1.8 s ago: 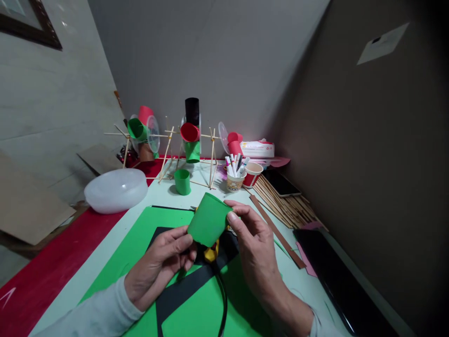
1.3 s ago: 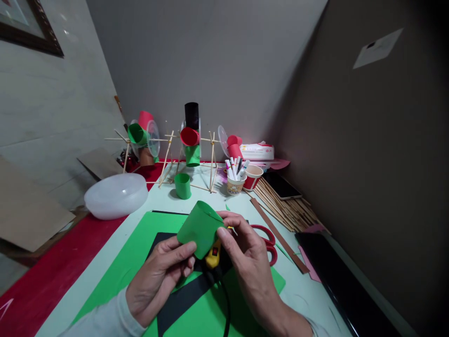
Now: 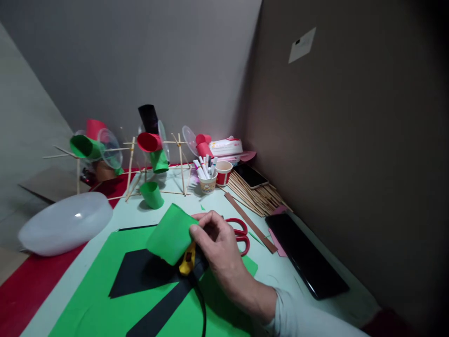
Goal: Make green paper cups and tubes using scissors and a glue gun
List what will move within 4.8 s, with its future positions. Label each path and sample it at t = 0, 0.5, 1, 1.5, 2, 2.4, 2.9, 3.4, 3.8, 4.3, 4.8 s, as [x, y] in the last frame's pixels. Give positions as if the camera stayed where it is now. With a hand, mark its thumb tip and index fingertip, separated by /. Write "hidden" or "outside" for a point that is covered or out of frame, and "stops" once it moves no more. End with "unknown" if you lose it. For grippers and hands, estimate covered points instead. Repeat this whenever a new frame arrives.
green paper tube: [171, 234] [170, 237] [167, 238] [165, 246] [155, 279] [164, 261] [166, 258] [167, 261] [167, 265] [162, 266] [132, 322]
right hand: [191, 224]/[200, 231] [190, 228]/[199, 233] [187, 226]/[199, 234] [183, 234]/[194, 239] [173, 254]/[178, 257] [180, 241]/[184, 242] [181, 238]/[187, 232] [177, 245]/[183, 228] [176, 249]/[179, 233] [175, 256]/[173, 242] [155, 288]/[148, 307]

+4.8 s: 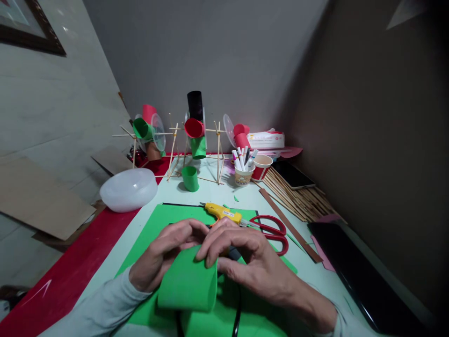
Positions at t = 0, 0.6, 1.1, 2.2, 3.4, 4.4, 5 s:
green paper tube: [189, 281] [202, 270] [194, 250] [195, 239] [184, 230] [203, 250] [204, 246]
red-handled scissors: [263, 230] [263, 230] [263, 230] [263, 230] [275, 198] [235, 224] [238, 226]
left hand: [194, 224]/[208, 232] [204, 248]/[205, 239] [197, 236]/[191, 237] [197, 226]/[187, 220] [180, 216]/[176, 219] [203, 236]/[199, 217] [197, 242]/[203, 238]
right hand: [208, 260]/[206, 274] [214, 241]/[205, 224] [210, 244]/[206, 238] [219, 221]/[219, 211] [279, 207]/[273, 192] [214, 244]/[228, 217] [219, 242]/[226, 215]

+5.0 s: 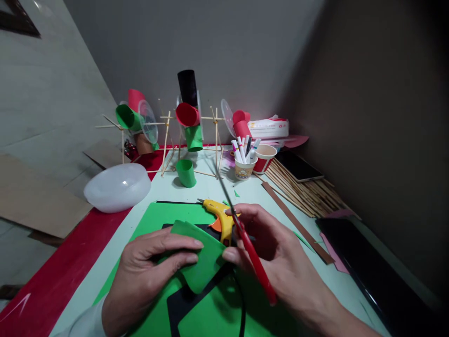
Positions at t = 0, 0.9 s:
green paper tube: [201, 256] [178, 242]
red-handled scissors: [242, 234] [241, 259]
left hand: [193, 250]/[200, 246] [171, 238]/[178, 232]
right hand: [218, 254]/[226, 218] [250, 296]/[239, 237]

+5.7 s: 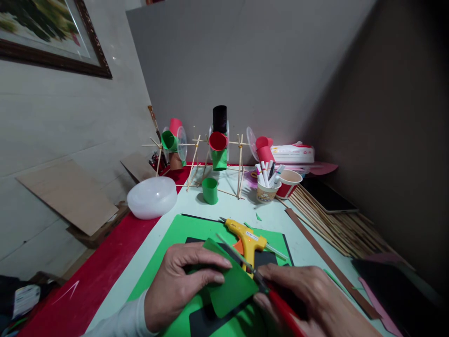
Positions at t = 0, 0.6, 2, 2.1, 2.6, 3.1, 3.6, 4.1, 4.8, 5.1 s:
green paper tube: [229, 280] [199, 255] [233, 238] [231, 242] [226, 250] [225, 251] [220, 263] [219, 262] [213, 251] [227, 198]
red-handled scissors: hidden [288, 234] [297, 255] stops
left hand: [226, 271]/[228, 267] [202, 226]/[207, 208] [211, 237]/[203, 237] [219, 246]/[210, 243] [218, 244]/[206, 249] [212, 235]/[206, 242] [211, 248]/[217, 220] [223, 280]/[220, 269] [214, 253]/[208, 253] [196, 224]/[192, 197]

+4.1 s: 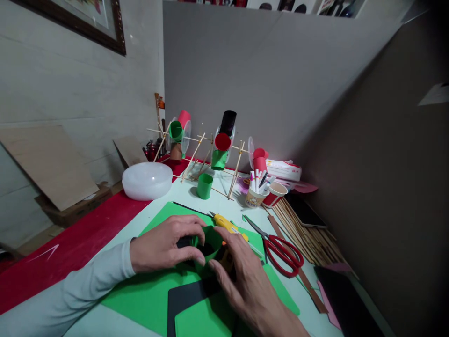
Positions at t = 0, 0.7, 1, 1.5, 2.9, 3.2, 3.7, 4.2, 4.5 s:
green paper tube: [207, 245] [203, 235] [222, 192] hidden [209, 216] [209, 217] [214, 227] [214, 223] [218, 219]
left hand: [208, 260]/[206, 251] [202, 237]/[198, 236] [192, 209]/[194, 184] [192, 215]/[202, 200] [202, 215]/[191, 221] [204, 218]/[189, 227] [209, 223]/[192, 239] [211, 222]/[198, 234] [212, 224]/[202, 225]
right hand: [216, 261]/[213, 231] [216, 246]/[212, 249] [228, 200]/[228, 199] unknown

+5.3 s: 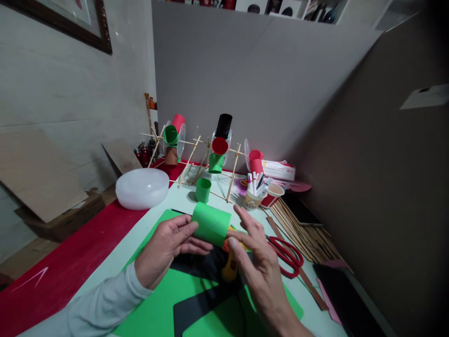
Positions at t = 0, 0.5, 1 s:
green paper tube: [211, 225] [193, 203] [189, 199]
left hand: [208, 222]/[197, 227] [193, 203]/[181, 210] [187, 198]/[177, 206]
right hand: [232, 237]/[222, 240] [245, 231]/[254, 250] [222, 264]/[221, 273]

